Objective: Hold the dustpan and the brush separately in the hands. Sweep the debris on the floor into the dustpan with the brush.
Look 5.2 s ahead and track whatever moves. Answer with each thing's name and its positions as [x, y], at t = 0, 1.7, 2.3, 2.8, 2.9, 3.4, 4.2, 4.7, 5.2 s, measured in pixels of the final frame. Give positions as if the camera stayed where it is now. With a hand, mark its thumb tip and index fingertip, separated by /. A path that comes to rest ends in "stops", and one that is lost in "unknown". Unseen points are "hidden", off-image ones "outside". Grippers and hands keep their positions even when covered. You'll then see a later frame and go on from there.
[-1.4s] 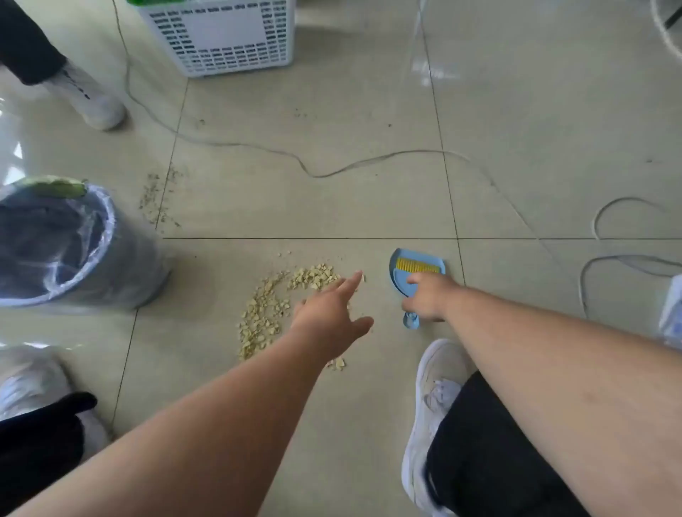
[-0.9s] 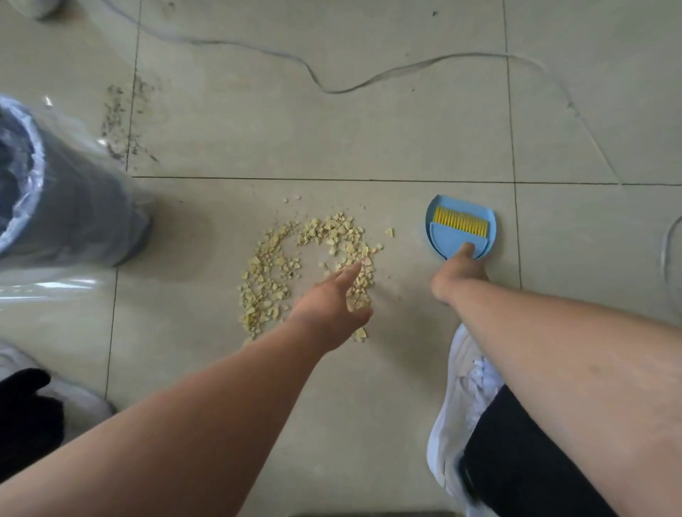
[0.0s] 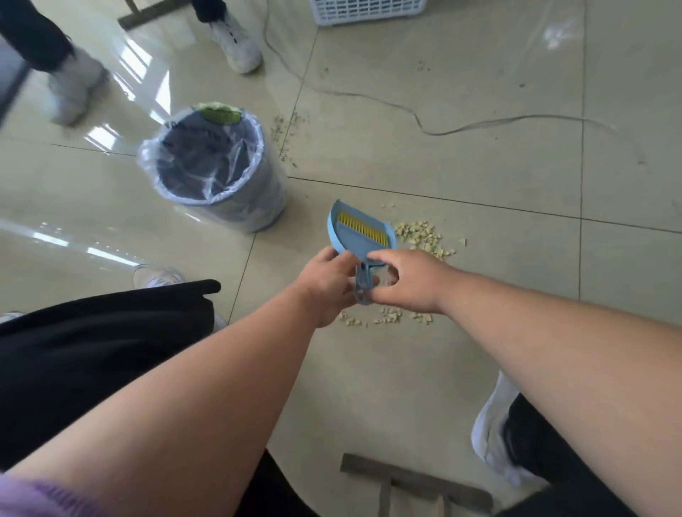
small blue dustpan: [359, 235] [265, 322] [289, 323] [313, 334] [324, 332] [337, 323] [361, 353] [345, 342] [357, 327]
blue hand brush with yellow bristles: [361, 237] [321, 326] [381, 278] [364, 334] [374, 321] [399, 264] [452, 321] [440, 294] [466, 280]
left hand: [358, 264]/[366, 254] [242, 335]/[242, 341] [260, 331]/[259, 334] [284, 334]/[286, 336] [293, 337]/[295, 335] [318, 347]/[318, 349] [339, 386]/[346, 388] [324, 371]/[328, 374] [336, 361]/[341, 361]
right hand: [361, 294]/[369, 253] [333, 320]/[335, 321] [394, 272]/[397, 273] [380, 329]/[385, 330] [389, 317]/[392, 317] [410, 274]/[409, 273] [477, 323]/[475, 336] [463, 297]/[463, 300] [487, 281]/[488, 287]

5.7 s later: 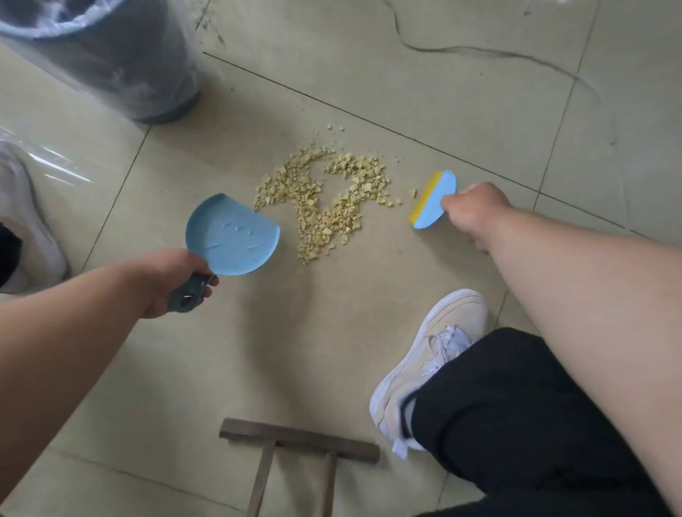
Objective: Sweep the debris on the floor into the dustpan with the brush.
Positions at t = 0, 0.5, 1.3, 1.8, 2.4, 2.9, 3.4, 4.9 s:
small blue dustpan: [231, 236] [218, 252] [202, 244] [200, 247] [202, 236] stops
blue hand brush with yellow bristles: [434, 199] [424, 174] [413, 172] [382, 146] [369, 129] [288, 164] [310, 113] [256, 146]
pile of pale yellow flaky debris: [323, 198] [323, 198] [323, 198] [323, 198] [323, 198] [295, 204] [281, 205] [281, 205]
left hand: [206, 276]/[212, 272] [189, 282]/[192, 278] [168, 263]/[171, 266] [174, 264]/[166, 269] [183, 256]/[164, 266] stops
right hand: [447, 205]/[450, 213] [430, 182]/[439, 182] [415, 178]/[416, 184] [385, 155]/[384, 160] [372, 136]/[372, 136] [305, 178]/[292, 167] [316, 121]/[314, 116] [276, 169]/[258, 153]

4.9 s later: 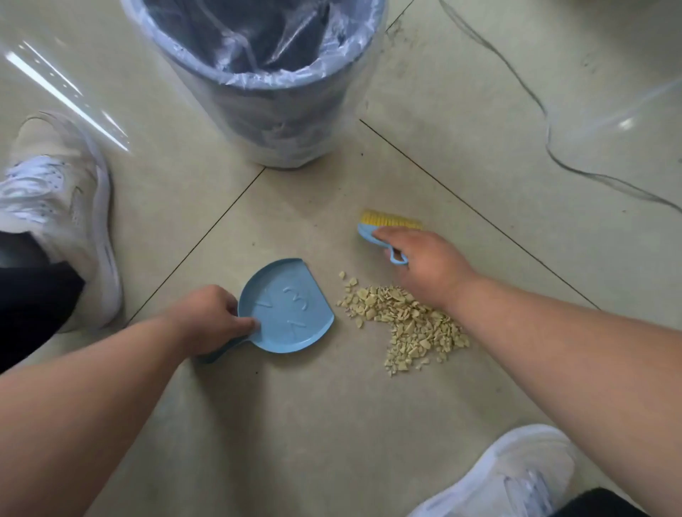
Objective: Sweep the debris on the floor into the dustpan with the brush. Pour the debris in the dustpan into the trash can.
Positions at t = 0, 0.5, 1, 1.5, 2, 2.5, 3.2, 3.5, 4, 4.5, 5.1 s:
small blue dustpan: [286, 306] [251, 310] [270, 307] [319, 321] [330, 324] [339, 321] [364, 334] [356, 329] [404, 331] [614, 361] hidden
blue hand brush with yellow bristles: [382, 230] [325, 249] [393, 327] [433, 265] [461, 290] [367, 328] [433, 328] [384, 316] [465, 318] outside hidden
pile of pale yellow flaky debris: [410, 322] [410, 322] [411, 356] [423, 329] [423, 329] [452, 337] [394, 344] [392, 321] [420, 334] [618, 353] hidden
left hand: [253, 324]/[229, 336] [213, 321]/[209, 330] [230, 320]/[218, 332] [274, 331]/[263, 344] [289, 327]/[277, 335] [306, 324]/[298, 332] [324, 332]/[315, 340] [336, 337]/[324, 346] [362, 331]/[350, 348] [523, 374]/[487, 404] unknown
right hand: [398, 263]/[379, 237] [356, 269]/[329, 255] [428, 343]/[401, 343] [449, 294]/[427, 270] [476, 311]/[459, 281] [394, 367]/[368, 334] [426, 349]/[431, 323] [375, 349]/[385, 316] [487, 320]/[486, 323] outside unknown

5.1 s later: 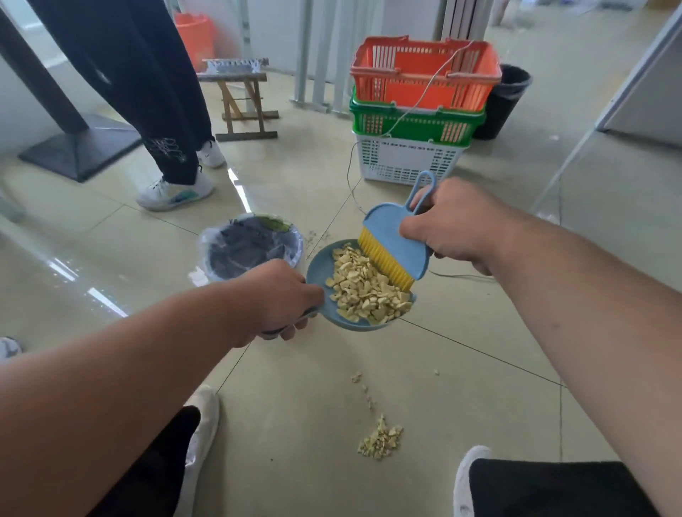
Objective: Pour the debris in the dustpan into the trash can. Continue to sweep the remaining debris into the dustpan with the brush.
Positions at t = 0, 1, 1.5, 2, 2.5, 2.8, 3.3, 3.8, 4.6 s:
small blue dustpan: [355, 286] [295, 242] [251, 229] [227, 233] [227, 222] [243, 220] [284, 274] [286, 374] [304, 350]
blue hand brush with yellow bristles: [394, 243] [337, 208] [288, 196] [271, 213] [273, 210] [289, 217] [362, 231] [416, 327] [340, 339]
pile of pale yellow flaky debris: [365, 288] [313, 260] [271, 246] [259, 267] [376, 438] stops
left hand: [315, 298]/[309, 319] [265, 255]/[254, 276] [224, 243]/[220, 264] [204, 251]/[206, 246] [205, 239]/[206, 237] [223, 245]/[232, 249] [260, 310]/[267, 318] [269, 404]/[273, 407] [283, 366]/[288, 365]
right hand: [404, 229]/[409, 227] [348, 200]/[345, 202] [298, 195]/[296, 196] [280, 223]/[277, 227] [285, 220]/[281, 216] [300, 223]/[301, 220] [373, 242]/[378, 240] [425, 332]/[430, 342] [356, 352]/[343, 344]

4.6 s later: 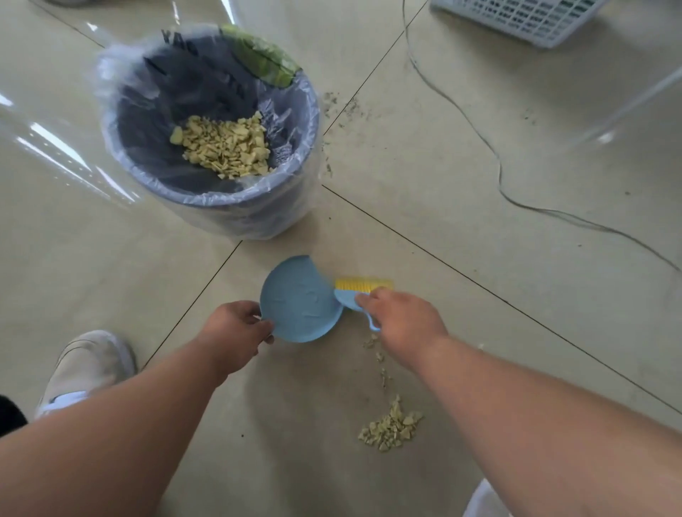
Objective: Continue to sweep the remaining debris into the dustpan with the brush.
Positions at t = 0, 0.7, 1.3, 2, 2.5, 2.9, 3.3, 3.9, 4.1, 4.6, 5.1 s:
small blue dustpan: [300, 301] [307, 344] [327, 301] [274, 293] [288, 316] [293, 332] [297, 330] [302, 336] [297, 334] [290, 321] [307, 313]
blue hand brush with yellow bristles: [358, 294] [519, 318] [380, 361] [324, 347] [391, 352] [390, 323] [492, 295] [391, 329] [488, 286] [612, 262] [455, 241]
left hand: [267, 323]/[274, 321] [265, 367]/[264, 380] [289, 308]/[270, 323] [233, 307]/[232, 324] [246, 326]/[232, 346] [247, 344]/[244, 356] [254, 340]/[245, 361] [261, 341]/[249, 363] [257, 338]/[244, 358] [267, 316]/[238, 339] [280, 314]/[260, 335]
right hand: [381, 320]/[361, 301] [528, 344]/[522, 316] [396, 389]/[386, 364] [341, 372]/[321, 356] [428, 373]/[396, 357] [410, 358]/[403, 355] [501, 304]/[502, 295] [419, 343]/[398, 326] [505, 309]/[491, 284] [611, 284]/[605, 276] [461, 266]/[460, 237]

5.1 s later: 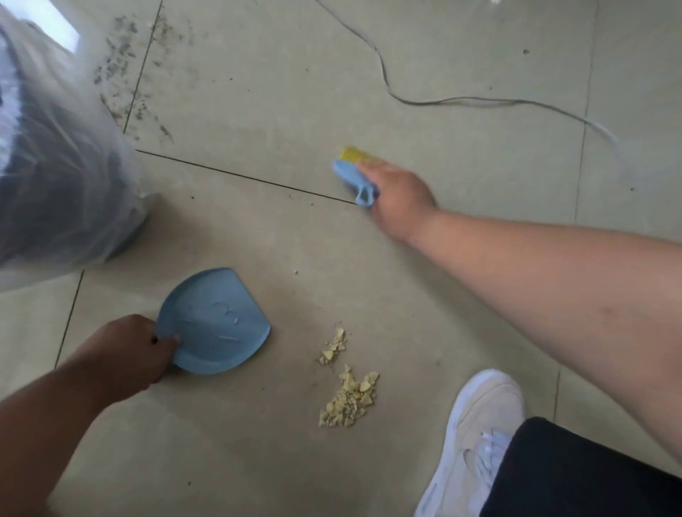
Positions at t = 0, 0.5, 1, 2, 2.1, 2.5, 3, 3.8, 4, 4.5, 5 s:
small blue dustpan: [212, 322] [205, 336] [201, 328] [199, 383] [210, 377] [237, 384] [251, 417] [277, 418] [272, 418] [239, 402] [250, 429]
blue hand brush with yellow bristles: [354, 174] [315, 288] [526, 172] [336, 310] [323, 314] [326, 411] [343, 385] [346, 394] [290, 405] [382, 388] [316, 424]
pile of pale yellow flaky debris: [348, 398] [348, 398] [348, 398] [348, 398] [348, 398] [337, 419] [340, 407] [325, 391] [302, 394] [243, 400] [255, 423]
left hand: [176, 338]/[156, 376] [166, 356]/[157, 378] [169, 344]/[147, 392] [150, 394]/[128, 413] [162, 388]/[137, 411] [189, 388]/[165, 408] [178, 446]/[170, 457] [233, 412]/[225, 413] [212, 450]/[209, 451] [186, 407]/[180, 410] [201, 420]/[196, 437]
right hand: [368, 201]/[359, 167] [354, 309]/[324, 274] [534, 195]/[529, 193] [369, 327]/[340, 305] [355, 332]/[327, 308] [351, 430]/[336, 410] [364, 423]/[349, 383] [346, 434]/[354, 395] [296, 444]/[305, 390] [388, 418]/[380, 384] [298, 460]/[333, 396]

